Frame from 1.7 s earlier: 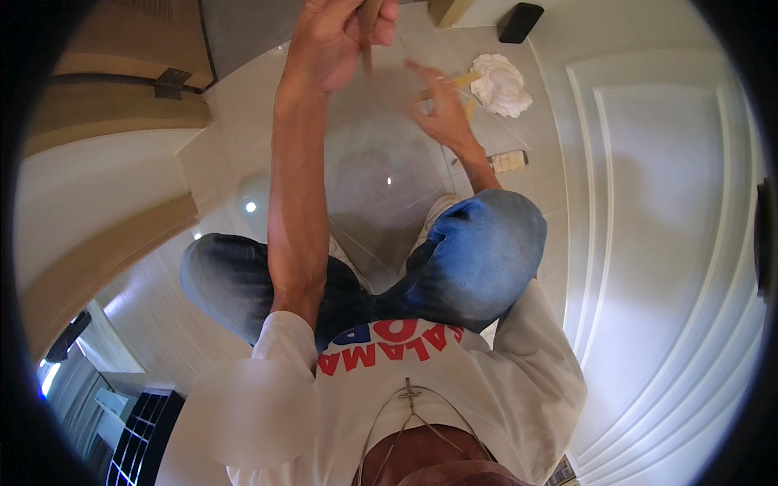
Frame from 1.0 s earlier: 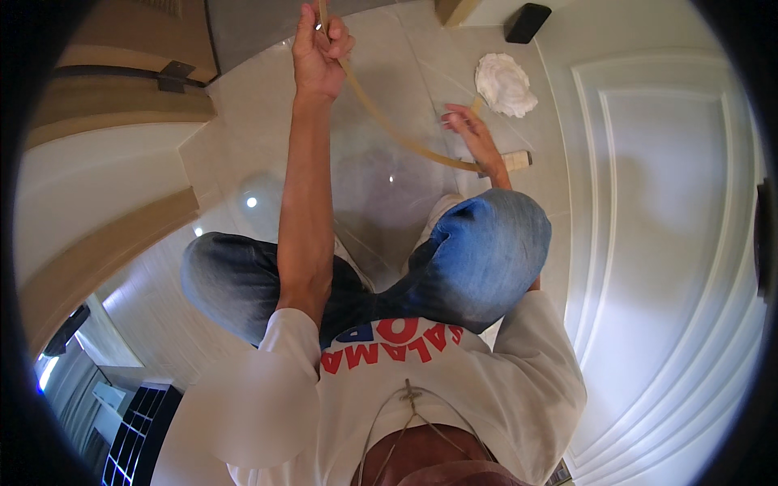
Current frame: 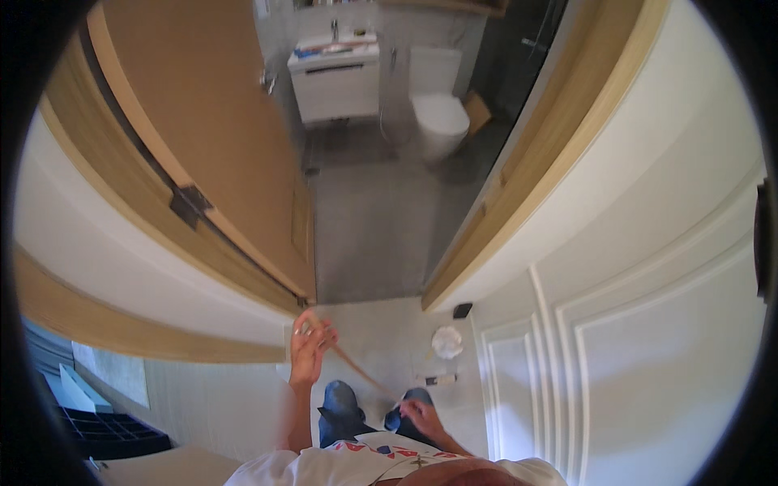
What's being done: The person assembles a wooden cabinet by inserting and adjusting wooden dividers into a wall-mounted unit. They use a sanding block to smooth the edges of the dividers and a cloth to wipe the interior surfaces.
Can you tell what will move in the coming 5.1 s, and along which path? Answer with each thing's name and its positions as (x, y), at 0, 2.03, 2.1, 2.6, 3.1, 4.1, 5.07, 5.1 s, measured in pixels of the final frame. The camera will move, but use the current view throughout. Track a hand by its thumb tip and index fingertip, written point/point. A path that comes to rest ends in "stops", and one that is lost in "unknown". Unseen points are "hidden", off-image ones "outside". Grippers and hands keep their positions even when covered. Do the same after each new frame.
long wood-grain edge banding strip: (350, 362) outside outside outside outside outside stops
left hand: (318, 329)/(308, 310) outside outside unknown
right hand: (405, 406)/(402, 407) (449, 14)/(453, 19) (455, 6)/(459, 10) outside outside outside stops

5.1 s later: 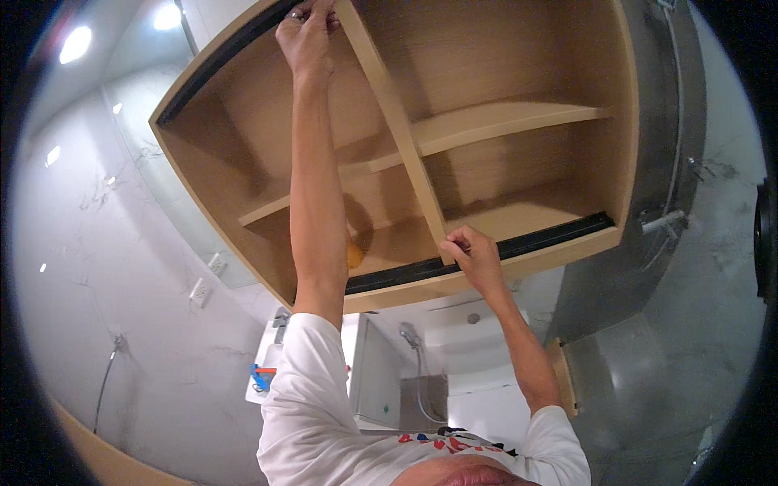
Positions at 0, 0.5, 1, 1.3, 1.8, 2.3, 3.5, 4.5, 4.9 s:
long wood-grain edge banding strip: (395, 122) (381, 127) (374, 130) (369, 138) (401, 215) (417, 201) (379, 130) (369, 135) (375, 128)
left hand: outside/(323, 0) outside/(299, 2) outside/(282, 5) (276, 3)/(270, 8) unknown
right hand: (443, 243)/(452, 242) (438, 252)/(443, 249) (433, 254)/(441, 252) (430, 258)/(437, 256) (430, 261)/(428, 256) (445, 247)/(445, 244) (437, 255)/(440, 250) (434, 259)/(438, 255) (437, 252)/(439, 250)

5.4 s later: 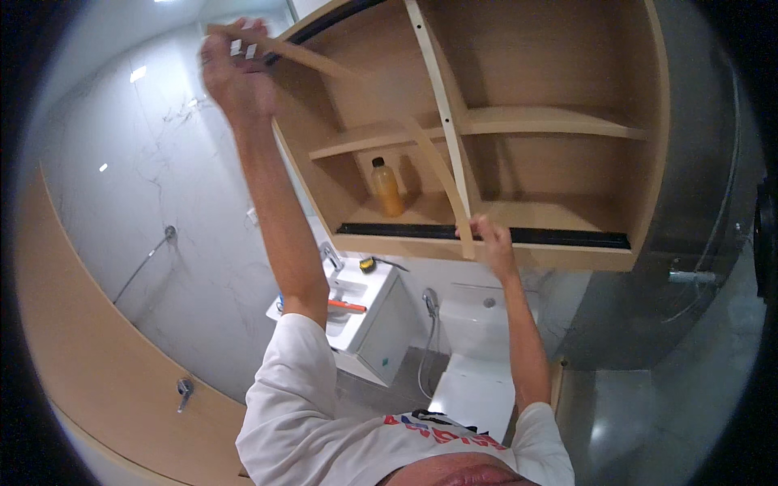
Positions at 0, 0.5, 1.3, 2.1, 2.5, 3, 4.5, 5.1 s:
long wood-grain edge banding strip: (399, 112) (247, 295) (292, 395) (311, 352) (323, 373) (339, 379) (310, 475) outside
left hand: (211, 40)/(227, 29) (161, 214)/(169, 211) (308, 329)/(319, 328) (166, 337)/(171, 332) (148, 382)/(154, 389) (161, 407)/(163, 414) unknown
right hand: (475, 216)/(464, 223) (443, 72)/(461, 70) (341, 394)/(343, 381) (306, 386)/(311, 387) (322, 395)/(328, 394) (342, 401)/(347, 398) (291, 476)/(295, 480) outside

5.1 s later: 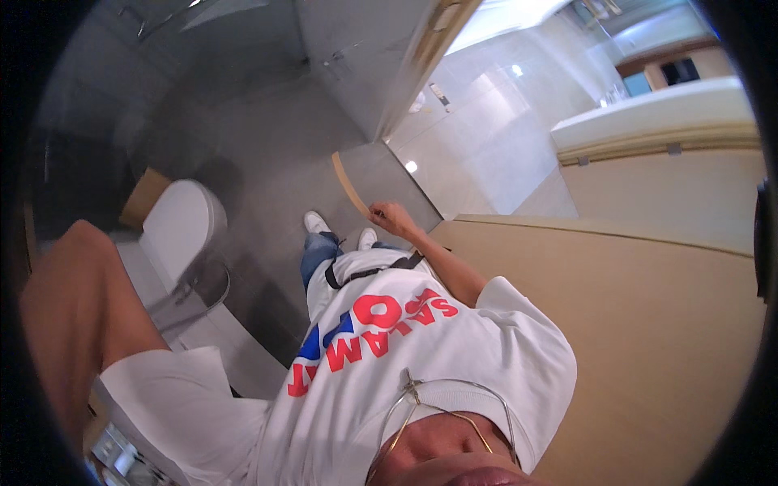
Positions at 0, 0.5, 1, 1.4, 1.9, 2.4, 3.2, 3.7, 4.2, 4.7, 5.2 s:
long wood-grain edge banding strip: (356, 198) (451, 172) (502, 184) (517, 122) (478, 79) (459, 65) (468, 152) (458, 158) (448, 147) (452, 143) (457, 148)
short edge banding offcut: hidden hidden hidden hidden hidden hidden (432, 105) (430, 104) (454, 106) (448, 90) (448, 90)
right hand: (369, 217)/(370, 213) (443, 198)/(443, 200) (492, 192)/(492, 194) (514, 133)/(510, 134) (495, 102)/(490, 98) (500, 107)/(497, 108) (465, 103)/(468, 105) (432, 116)/(430, 112) (448, 124)/(452, 122) stops

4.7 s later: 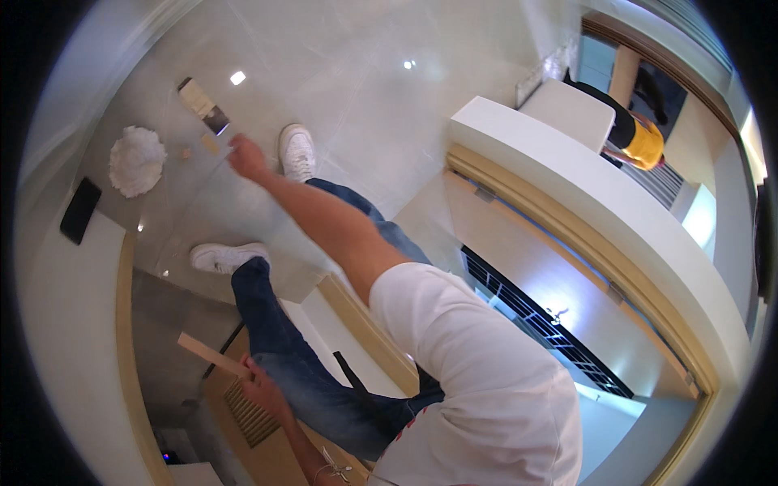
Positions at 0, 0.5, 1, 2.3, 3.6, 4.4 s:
long wood-grain edge banding strip: (221, 360) (231, 358) (237, 350) (228, 361) (275, 423) (319, 394)
left hand: (248, 360)/(248, 355) (256, 360)/(255, 355) (259, 354)/(258, 351) (262, 378)/(256, 371) (306, 420)/(298, 410) (342, 379)/(342, 369)
right hand: (231, 156)/(231, 145) (237, 142)/(244, 131) (236, 147)/(238, 137) (373, 213)/(370, 221) (353, 171)/(373, 182) (206, 239)/(207, 231)

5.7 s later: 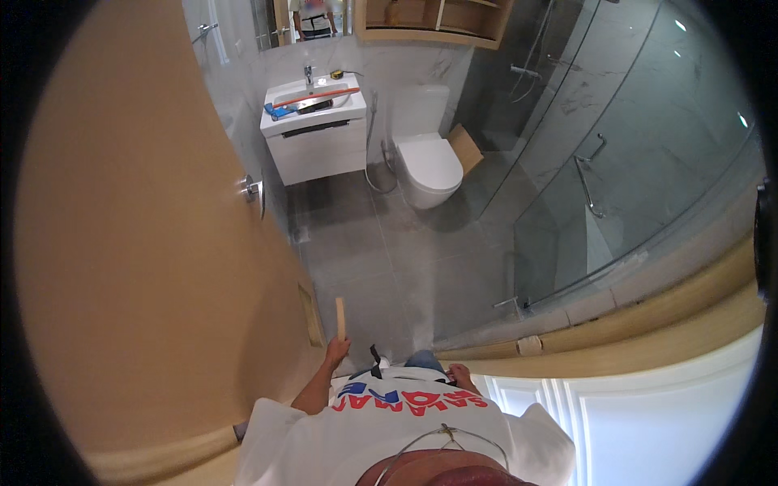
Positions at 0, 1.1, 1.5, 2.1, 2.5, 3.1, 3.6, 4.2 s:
long wood-grain edge banding strip: (342, 324) (329, 238) (323, 218) (321, 190) (323, 196) (332, 199) (329, 189) (336, 193)
left hand: (352, 341)/(351, 343) (335, 248)/(334, 251) (333, 224)/(332, 226) (327, 195)/(327, 196) (330, 199)/(330, 201) (339, 198)/(338, 202) (334, 194)/(334, 195) (345, 198)/(344, 201)
right hand: (449, 365)/(448, 366) (434, 231)/(433, 233) (445, 178)/(447, 179) (451, 21)/(460, 20) (456, 7)/(465, 9) (465, 8)/(471, 10) (460, 10)/(467, 11) (442, 14)/(450, 11)

